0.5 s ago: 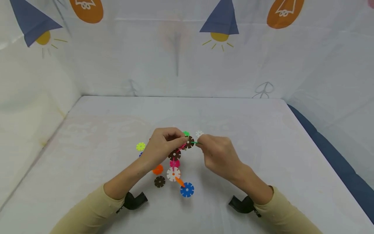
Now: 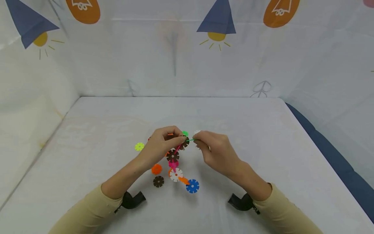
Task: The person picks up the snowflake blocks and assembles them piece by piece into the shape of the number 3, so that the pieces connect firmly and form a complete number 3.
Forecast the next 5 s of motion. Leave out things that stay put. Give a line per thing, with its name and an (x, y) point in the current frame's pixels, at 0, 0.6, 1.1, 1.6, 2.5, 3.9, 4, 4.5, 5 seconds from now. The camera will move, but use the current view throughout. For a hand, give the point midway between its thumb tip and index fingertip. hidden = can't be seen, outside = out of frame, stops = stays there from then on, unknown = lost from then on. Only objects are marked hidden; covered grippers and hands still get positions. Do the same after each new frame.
multicolored snowflake block chain: (172, 156) (161, 152) (160, 151) (162, 152) stops
orange snowflake block: hidden (173, 172) (173, 172) (178, 172) (182, 163) (198, 135) (198, 135) (195, 136) (194, 136)
left hand: (185, 142) (177, 137) (176, 135) (177, 136) (176, 135) (179, 135) stops
right hand: (194, 143) (183, 153) (175, 176) (178, 176) (184, 165) (200, 135) (200, 134) (198, 136) (197, 136)

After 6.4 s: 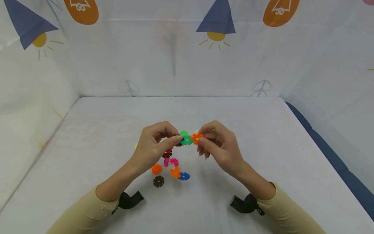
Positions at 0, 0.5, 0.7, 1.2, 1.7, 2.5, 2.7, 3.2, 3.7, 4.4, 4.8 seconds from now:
multicolored snowflake block chain: (168, 154) (167, 154) (166, 154) (167, 154) (175, 153) (170, 161) (165, 162) (160, 159) (160, 160) stops
orange snowflake block: (198, 138) (197, 138) (197, 138) (197, 136) (199, 133) (189, 140) (187, 138) (181, 134) (182, 137) (184, 141) (184, 141)

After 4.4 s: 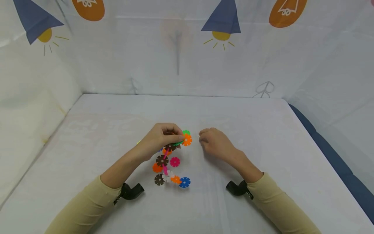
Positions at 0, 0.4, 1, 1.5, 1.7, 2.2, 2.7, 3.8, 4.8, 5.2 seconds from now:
orange snowflake block: (187, 140) (187, 140) (187, 140) (187, 140) (188, 140) (187, 141) (187, 140) (182, 128) (188, 134) (189, 135)
left hand: (184, 140) (184, 140) (183, 140) (183, 140) (184, 140) (183, 140) (183, 139) (177, 127) (183, 134) (185, 134)
right hand: (201, 143) (203, 144) (204, 145) (206, 146) (206, 146) (207, 149) (204, 147) (202, 142) stops

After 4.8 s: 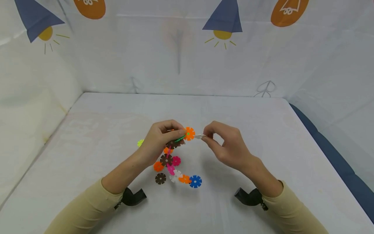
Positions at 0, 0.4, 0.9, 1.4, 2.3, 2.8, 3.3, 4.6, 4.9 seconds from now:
orange snowflake block: (189, 133) (190, 135) (190, 135) (191, 136) (185, 136) (184, 136) (184, 136) (180, 130) (179, 129)
white snowflake block: (199, 136) (199, 137) (197, 137) (196, 137) (191, 135) (190, 134) (190, 134) (186, 127) (186, 126)
light green snowflake block: (188, 132) (188, 132) (188, 132) (188, 132) (188, 132) (188, 132) (188, 131) (195, 126) (197, 121)
left hand: (184, 133) (186, 134) (186, 134) (186, 135) (186, 135) (185, 133) (185, 134) (181, 128) (180, 126)
right hand: (203, 139) (203, 141) (201, 143) (199, 143) (194, 138) (193, 136) (186, 134) (197, 127) (200, 122)

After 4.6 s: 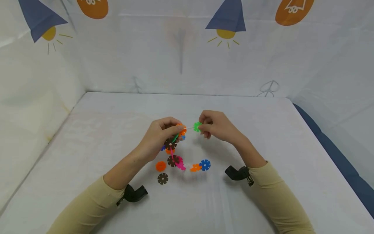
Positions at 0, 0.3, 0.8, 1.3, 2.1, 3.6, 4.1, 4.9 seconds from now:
multicolored snowflake block chain: (173, 159) (174, 159) (174, 158) (171, 158) (166, 156) (159, 141) (160, 143) (168, 123)
orange snowflake block: (182, 131) (181, 129) (182, 129) (180, 130) (177, 128) (180, 119) (185, 128) (195, 122)
white snowflake block: (189, 128) (188, 126) (189, 126) (187, 127) (185, 127) (188, 124) (193, 132) (199, 129)
light green snowflake block: (198, 127) (200, 121) (199, 124) (196, 126) (193, 126) (194, 124) (197, 135) (201, 135)
left hand: (184, 128) (182, 127) (183, 127) (182, 128) (180, 127) (174, 119) (179, 127) (170, 113)

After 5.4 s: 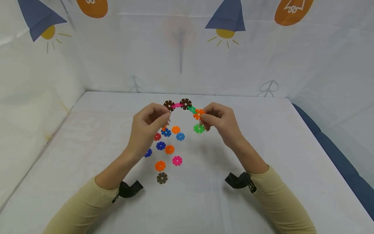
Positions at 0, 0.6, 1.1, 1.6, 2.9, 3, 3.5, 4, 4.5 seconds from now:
multicolored snowflake block chain: (170, 106) (162, 103) (154, 106) (154, 105) (156, 105) (156, 105) (155, 104) (158, 106) (162, 110)
orange snowflake block: (199, 114) (187, 123) (178, 127) (174, 129) (178, 127) (177, 126) (177, 126) (179, 132) (183, 131)
white snowflake block: (199, 123) (185, 130) (176, 133) (170, 137) (176, 136) (175, 135) (174, 134) (176, 138) hidden
light green snowflake block: (199, 129) (182, 136) (175, 139) (167, 144) (173, 144) (172, 143) (172, 141) (177, 141) (184, 139)
pink snowflake block: (177, 161) (177, 161) (177, 161) (177, 161) (177, 164) (177, 165) (180, 145) (191, 126) (192, 125)
left hand: (169, 115) (176, 116) (169, 116) (166, 116) (169, 117) (168, 116) (168, 115) (172, 118) (175, 123)
right hand: (202, 117) (190, 126) (183, 133) (179, 149) (179, 165) (178, 165) (183, 146) (193, 126) (195, 125)

